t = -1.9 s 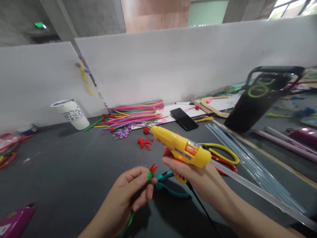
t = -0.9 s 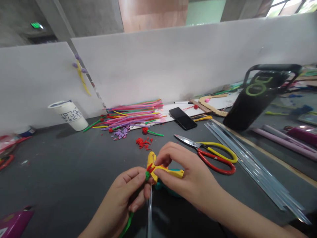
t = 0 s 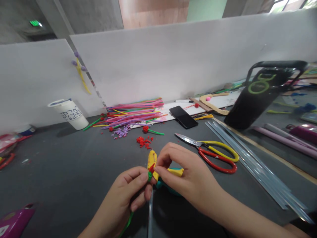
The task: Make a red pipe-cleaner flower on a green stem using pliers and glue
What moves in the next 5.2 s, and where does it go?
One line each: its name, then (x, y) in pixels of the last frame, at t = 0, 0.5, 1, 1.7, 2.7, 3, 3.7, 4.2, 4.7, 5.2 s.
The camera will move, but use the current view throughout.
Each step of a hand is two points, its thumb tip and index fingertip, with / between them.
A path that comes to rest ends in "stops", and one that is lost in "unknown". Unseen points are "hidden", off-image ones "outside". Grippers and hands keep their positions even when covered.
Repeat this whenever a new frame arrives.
red pipe-cleaner flower on a green stem: (150, 176) (148, 176) (150, 179) (150, 186) (131, 158) (129, 158) (142, 169) (146, 173) (146, 173) (146, 177)
small red pipe-cleaner piece: hidden hidden hidden hidden hidden hidden (146, 162) (148, 166) (148, 168) (149, 170)
left hand: (150, 171)/(153, 185) (148, 170)/(153, 187) (151, 174)/(154, 185) (145, 185)/(153, 180) (134, 157)/(132, 158) (132, 156)/(132, 158) (143, 165)/(147, 168) (146, 169)/(147, 171) stops
right hand: (158, 166)/(162, 174) (162, 162)/(157, 162) (160, 168)/(154, 171) (170, 183)/(163, 187) (151, 147)/(152, 144) (142, 147)/(143, 141) (152, 161)/(154, 166) (153, 163)/(155, 169) (152, 166)/(156, 173) (153, 166)/(156, 170)

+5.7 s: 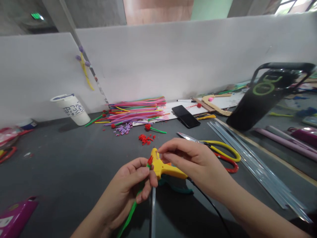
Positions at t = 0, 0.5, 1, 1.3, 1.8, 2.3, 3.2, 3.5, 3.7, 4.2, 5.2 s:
yellow hot glue gun: (160, 167) (160, 167) (160, 167) (160, 167) (164, 155) (186, 164) (183, 163) stops
red pipe-cleaner flower on a green stem: (149, 167) (151, 167) (151, 167) (143, 158) (136, 154) (137, 157) stops
left hand: (152, 166)/(153, 168) (152, 165)/(156, 173) (152, 164)/(158, 165) (143, 160)/(147, 159) (138, 153)/(140, 153) (140, 154)/(141, 155) (140, 153)/(144, 156) (140, 153)/(144, 158) (140, 153)/(143, 157) stops
right hand: (165, 155)/(159, 157) (163, 161)/(162, 166) (159, 162)/(157, 167) (168, 165)/(164, 158) (175, 161)/(170, 159) (171, 171)/(173, 178) (168, 171)/(169, 175) (169, 173)/(170, 178) (168, 173)/(170, 180) (168, 171)/(169, 180) (166, 172)/(173, 179)

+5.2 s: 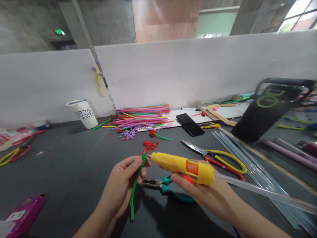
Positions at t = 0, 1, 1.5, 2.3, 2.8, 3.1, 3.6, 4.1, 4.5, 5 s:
yellow hot glue gun: (185, 168) (162, 174) stops
red pipe-cleaner flower on a green stem: (143, 161) (154, 170) (156, 171) (158, 172) (157, 173) (157, 173) (139, 157) (135, 153) (136, 155) (148, 167)
small red pipe-cleaner piece: hidden (161, 168) (169, 165) (162, 169) (162, 169) (162, 169) hidden hidden hidden hidden
left hand: (144, 158)/(149, 160) (155, 169)/(159, 174) (158, 172)/(160, 175) (158, 176)/(163, 180) (157, 176)/(162, 181) (157, 177)/(161, 182) (142, 156)/(142, 158) (137, 152)/(138, 154) (138, 153)/(140, 155) (150, 167)/(153, 167)
right hand: (170, 177)/(176, 185) (165, 171)/(163, 173) (172, 162)/(175, 168) (167, 166)/(169, 175) (168, 168)/(170, 177) (168, 169)/(169, 176) (173, 148)/(172, 152) (147, 151)/(146, 146) (142, 147)/(142, 143) (156, 165)/(155, 161)

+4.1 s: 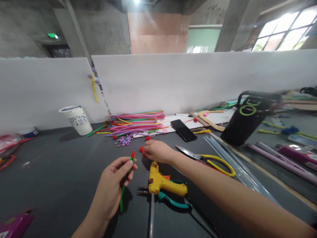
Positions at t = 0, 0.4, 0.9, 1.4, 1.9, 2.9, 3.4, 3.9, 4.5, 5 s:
red pipe-cleaner flower on a green stem: (132, 161) (133, 163) (145, 174) (139, 169) (134, 166) (142, 173) (141, 174) (143, 174) (148, 183) (150, 181)
left hand: (135, 160)/(135, 162) (136, 161)/(137, 163) (148, 175)/(150, 175) (143, 168)/(144, 169) (137, 163)/(138, 164) (144, 170)/(146, 177) (144, 171)/(145, 177) (144, 174)/(145, 172) (148, 184)/(151, 184) (154, 184)/(152, 185)
right hand: (144, 157)/(142, 152) (139, 154)/(138, 150) (153, 172)/(152, 168) (155, 161)/(152, 156) (146, 157)/(145, 153) (145, 164)/(145, 167) (146, 162)/(145, 166) (154, 168)/(153, 172) (159, 183)/(154, 186) (163, 178)/(156, 178)

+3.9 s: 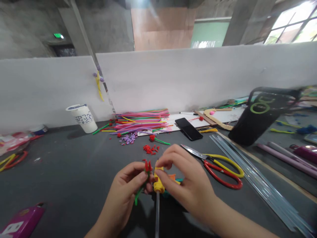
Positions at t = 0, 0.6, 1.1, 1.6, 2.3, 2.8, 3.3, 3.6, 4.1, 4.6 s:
red pipe-cleaner flower on a green stem: (148, 173) (154, 182) (156, 180) (156, 180) (155, 176) (157, 178) (154, 178) (154, 182) (157, 186) (151, 181)
left hand: (150, 173)/(150, 171) (153, 182)/(157, 183) (160, 183)/(158, 184) (160, 181)/(158, 185) (160, 180)/(157, 183) (158, 183)/(159, 186) (154, 183)/(157, 183) (152, 187)/(155, 185) (153, 190)/(158, 188) (152, 184)/(153, 184)
right hand: (160, 167)/(159, 171) (165, 182)/(160, 185) (169, 178)/(163, 178) (166, 176)/(159, 175) (163, 176)/(165, 177) (156, 186)/(158, 179) (156, 188)/(156, 175) (158, 190)/(158, 182) (161, 192)/(158, 189) (164, 184)/(162, 175)

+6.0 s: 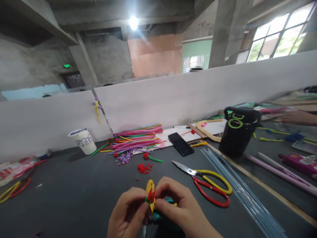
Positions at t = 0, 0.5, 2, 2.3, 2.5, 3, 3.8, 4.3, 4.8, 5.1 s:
red pipe-cleaner flower on a green stem: (150, 198) (152, 203) (146, 212) (148, 208) (144, 207) (153, 214) (153, 216) (153, 208) stops
left hand: (148, 204)/(145, 197) (152, 207)/(148, 205) (145, 212)/(144, 208) (148, 211)/(146, 210) (148, 208)/(150, 207) (156, 217)/(158, 217) (157, 221)/(156, 219) (158, 214)/(153, 211) (156, 214)/(155, 212) (157, 215)/(155, 212)
right hand: (155, 201)/(157, 203) (157, 211)/(159, 213) (139, 225)/(143, 233) (143, 220)/(145, 231) (156, 207)/(157, 215) (160, 206)/(156, 207) (160, 210)/(155, 209) (165, 213)/(158, 209) (162, 207)/(157, 207) (161, 207)/(156, 208)

